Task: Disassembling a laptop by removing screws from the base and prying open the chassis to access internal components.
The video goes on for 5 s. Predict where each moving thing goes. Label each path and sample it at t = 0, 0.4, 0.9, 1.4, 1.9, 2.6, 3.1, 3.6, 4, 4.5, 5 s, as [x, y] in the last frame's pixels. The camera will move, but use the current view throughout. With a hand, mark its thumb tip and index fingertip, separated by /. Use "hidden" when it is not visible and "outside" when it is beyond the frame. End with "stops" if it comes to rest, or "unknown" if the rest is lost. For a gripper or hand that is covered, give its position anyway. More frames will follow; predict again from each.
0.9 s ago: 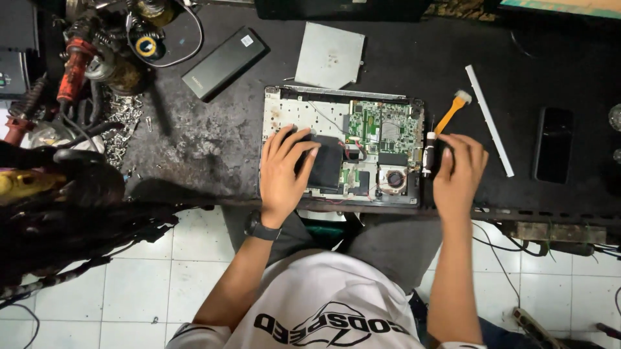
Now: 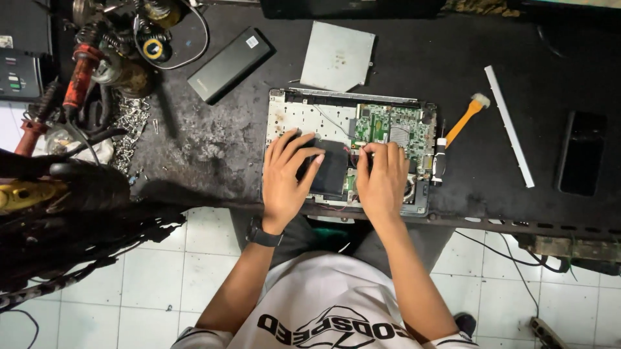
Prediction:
flat black laptop battery: [317, 167] [317, 167] [317, 167] [317, 167] [315, 167] [315, 181] [451, 63] [429, 59] [411, 60] stops
black laptop base cover: [349, 9] [349, 9] [349, 9] [349, 9] [349, 9] [349, 9] [349, 9] [349, 9] [375, 6] outside outside
left hand: [322, 157]/[322, 154] [322, 157]/[322, 154] [246, 153]/[325, 127] [294, 146]/[302, 167] [310, 151]/[306, 137] [305, 155]/[308, 151] [308, 163]/[317, 160] [307, 162]/[316, 163] [301, 114]/[302, 105] [313, 153]/[315, 150] [312, 154]/[315, 149]
right hand: [363, 152]/[367, 155] [363, 154]/[365, 158] [357, 153]/[364, 156] [374, 150]/[374, 152] [378, 143]/[377, 143] [335, 180]/[336, 170] [484, 65]/[476, 80] [457, 57]/[472, 50] [407, 36]/[436, 49] outside outside

